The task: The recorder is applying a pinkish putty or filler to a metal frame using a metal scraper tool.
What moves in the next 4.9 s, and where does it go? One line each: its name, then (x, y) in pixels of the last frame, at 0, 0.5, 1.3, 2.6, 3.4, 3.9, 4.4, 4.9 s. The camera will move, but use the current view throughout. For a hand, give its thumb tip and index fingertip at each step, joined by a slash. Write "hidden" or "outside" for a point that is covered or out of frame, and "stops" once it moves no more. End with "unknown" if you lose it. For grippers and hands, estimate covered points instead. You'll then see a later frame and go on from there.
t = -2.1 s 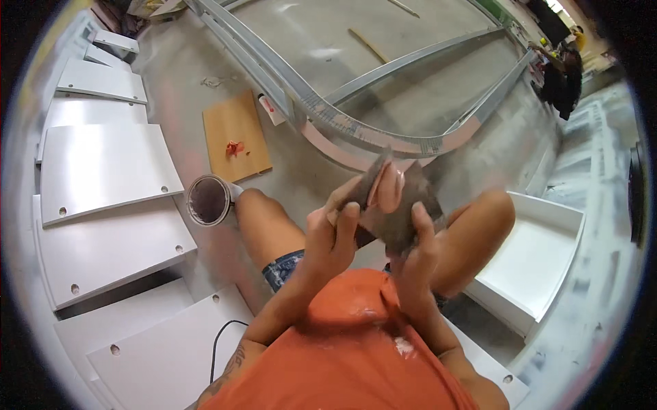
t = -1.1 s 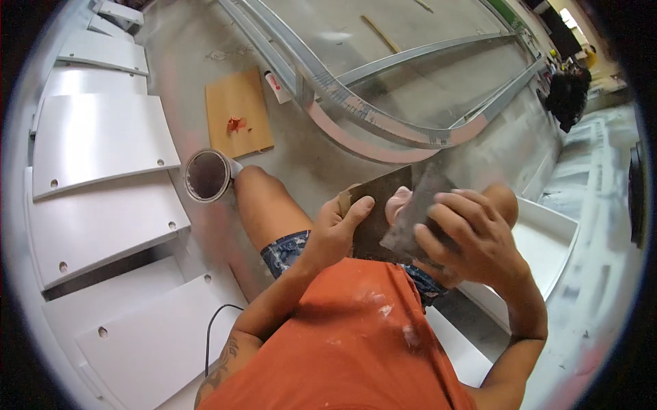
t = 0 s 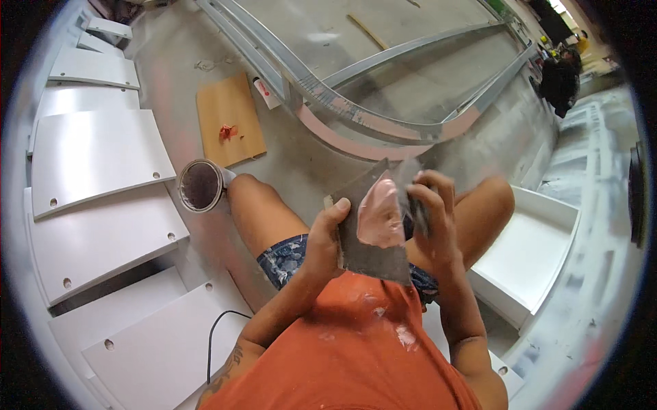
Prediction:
wide metal scraper with pink putty: (372, 223) (363, 179) (381, 225) (353, 202) (392, 158) (380, 164) (396, 180) (383, 169)
small metal scraper with dark grip: (411, 195) (400, 216) (432, 190) (394, 223) (426, 166) (452, 206) (418, 147) (392, 110)
left hand: (343, 199)/(372, 192) (338, 183)/(349, 164) (360, 200)/(374, 193) (335, 180)/(358, 172) (375, 165)/(366, 147) (353, 153)/(372, 142) (366, 163)/(369, 150) (348, 157)/(350, 146)
right hand: (411, 206)/(411, 185) (414, 217)/(407, 207) (434, 211)/(435, 187) (406, 260)/(403, 237) (448, 161)/(432, 158) (443, 202)/(465, 193) (403, 146)/(410, 123) (400, 120)/(383, 126)

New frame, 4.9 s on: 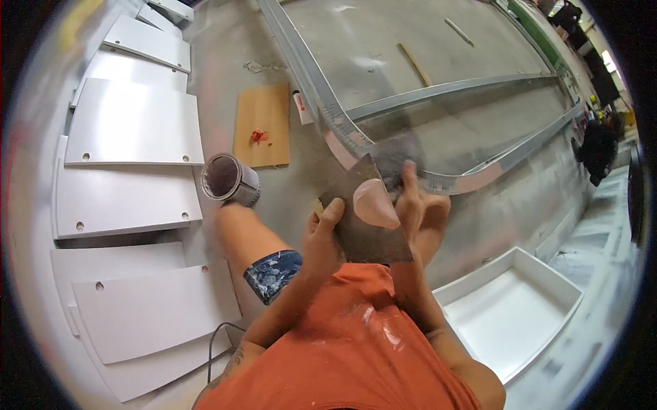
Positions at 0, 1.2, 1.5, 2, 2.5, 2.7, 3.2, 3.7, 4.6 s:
wide metal scraper with pink putty: (368, 215) (283, 220) (304, 233) (345, 200) (334, 200) (323, 197) (317, 184) (313, 173) (316, 182)
small metal scraper with dark grip: (398, 159) (422, 182) (463, 163) (435, 192) (423, 193) (418, 191) (396, 184) (379, 182) (349, 195)
left hand: (335, 197)/(344, 186) (281, 238)/(286, 233) (285, 227)/(298, 219) (326, 188)/(340, 187) (319, 187)/(332, 190) (310, 182)/(323, 184) (309, 166)/(324, 172) (304, 157)/(319, 159) (308, 161)/(324, 167)
right hand: (402, 171)/(388, 173) (432, 191)/(426, 184) (471, 170)/(462, 158) (445, 208)/(442, 186) (426, 207)/(430, 186) (420, 208)/(426, 187) (395, 198)/(404, 175) (375, 193)/(387, 172) (333, 202)/(349, 176)

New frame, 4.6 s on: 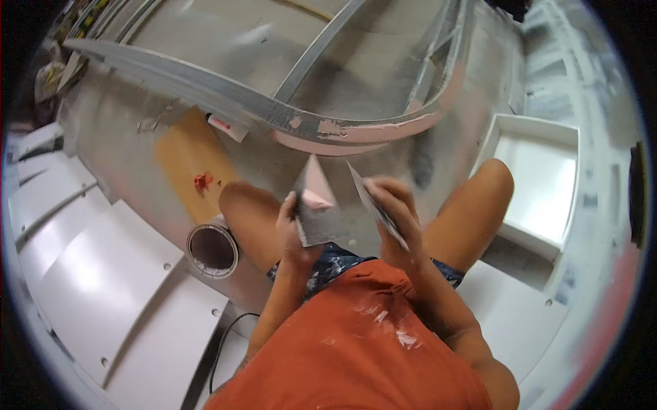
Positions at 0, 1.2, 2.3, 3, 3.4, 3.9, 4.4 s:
wide metal scraper with pink putty: (316, 205) (381, 228) (404, 218) (409, 202) (431, 175) (467, 166) (424, 221)
small metal scraper with dark grip: (374, 203) (370, 126) (407, 128) (439, 102) (468, 86) (417, 111) (330, 135)
left hand: (290, 191)/(310, 184) (372, 253)/(361, 231) (395, 231)/(390, 213) (398, 213)/(393, 196) (412, 181)/(417, 162) (439, 179)/(433, 156) (401, 242)/(397, 219)
right hand: (361, 220)/(361, 186) (388, 125)/(363, 120) (420, 120)/(401, 125) (450, 97)/(437, 106) (474, 91)/(466, 87) (425, 119)/(418, 113) (340, 122)/(325, 134)

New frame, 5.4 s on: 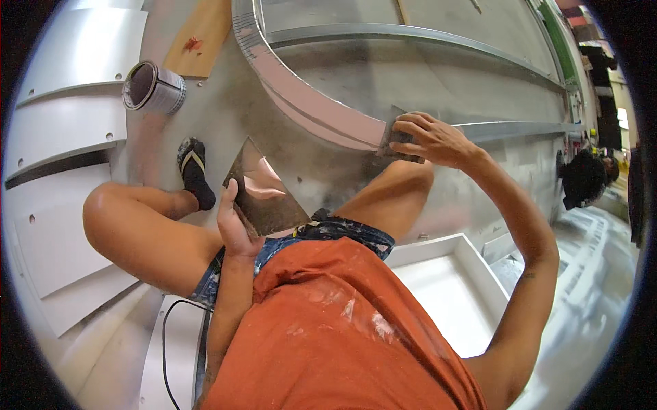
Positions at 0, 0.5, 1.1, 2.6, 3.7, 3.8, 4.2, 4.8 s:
wide metal scraper with pink putty: (263, 192) (329, 178) (263, 203) (307, 183) (232, 168) (231, 168) (232, 171) (251, 172)
small metal scraper with dark grip: (400, 136) (426, 156) (253, 45) (425, 140) (382, 148) (379, 147) (337, 128) (319, 138)
left hand: (229, 177)/(245, 169) (290, 154)/(321, 152) (216, 188)/(242, 167) (266, 156)/(298, 148) (189, 157)/(212, 139) (188, 159)/(210, 141) (194, 164)/(214, 147) (219, 149)/(247, 135)
right hand: (414, 146)/(394, 144) (424, 185)/(426, 162) (274, 52)/(251, 36) (442, 157)/(425, 141) (390, 149)/(389, 142) (386, 147)/(386, 141) (345, 130)/(345, 124) (357, 169)/(315, 143)

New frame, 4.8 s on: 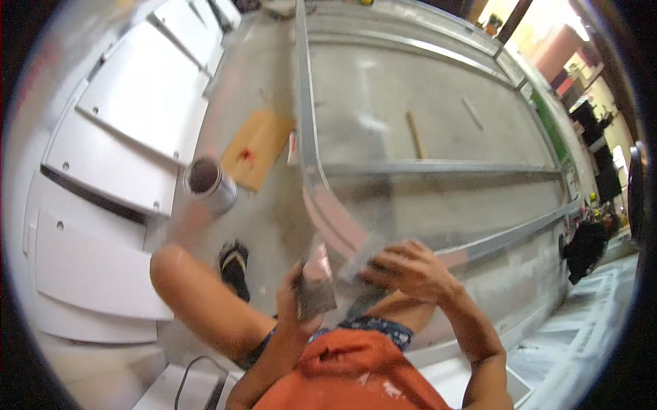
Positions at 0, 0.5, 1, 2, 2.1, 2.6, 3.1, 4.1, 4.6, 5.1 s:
wide metal scraper with pink putty: (316, 280) (299, 261) (288, 256) (281, 262) (281, 263) (297, 260) (290, 266) (291, 274) (295, 272) (301, 275)
small metal scraper with dark grip: (368, 262) (409, 281) (417, 273) (347, 230) (345, 227) (333, 224) (439, 245) (386, 243) (378, 239) (369, 200)
left hand: (296, 260)/(316, 254) (261, 244)/(280, 230) (253, 242)/(273, 231) (246, 250)/(265, 238) (246, 252)/(263, 239) (267, 249)/(287, 239) (255, 245)/(276, 235) (259, 258)/(280, 253) (263, 256)/(284, 250) (268, 256)/(288, 250)
right hand: (390, 283)/(366, 266) (414, 281)/(412, 273) (419, 274)/(422, 271) (350, 226)/(357, 228) (347, 222)/(355, 225) (347, 228)/(332, 208) (449, 247)/(441, 240) (396, 245)/(394, 241) (394, 239)/(388, 235) (378, 204)/(382, 199)

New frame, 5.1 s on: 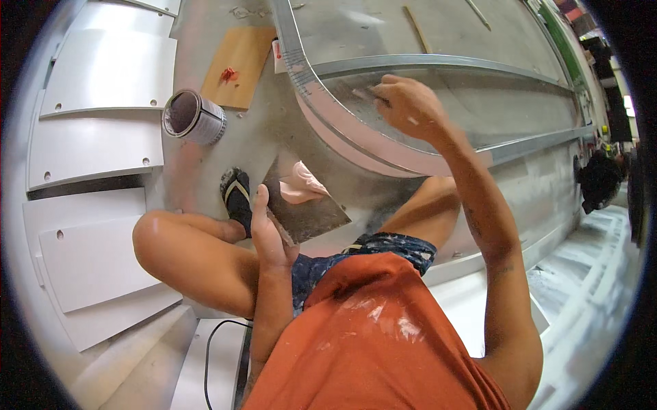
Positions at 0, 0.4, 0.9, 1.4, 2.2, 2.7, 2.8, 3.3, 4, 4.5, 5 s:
wide metal scraper with pink putty: (301, 198) (346, 215) (299, 143) (260, 132) (244, 152) (262, 154) (268, 154) (380, 186) (268, 138) (309, 178) (284, 168)
small metal scraper with dark grip: (370, 95) (413, 214) (467, 186) (373, 117) (373, 142) (428, 170) (440, 172) (416, 206) (406, 185) (386, 199) (412, 201)
left hand: (257, 184)/(281, 171) (310, 171)/(347, 167) (264, 108)/(297, 104) (245, 104)/(264, 103) (224, 135)/(245, 128) (242, 130)/(264, 125) (249, 128)/(272, 126) (362, 145)/(392, 153) (258, 103)/(275, 104) (306, 145)/(321, 158) (276, 126)/(284, 136)
right hand: (382, 98)/(386, 93) (408, 188)/(392, 195) (467, 195)/(468, 178) (391, 144)/(375, 117) (392, 156)/(367, 146) (450, 181)/(427, 177) (463, 183)/(439, 180) (405, 225)/(427, 211) (397, 195)/(414, 185) (372, 222)/(393, 204) (400, 199)/(416, 194)

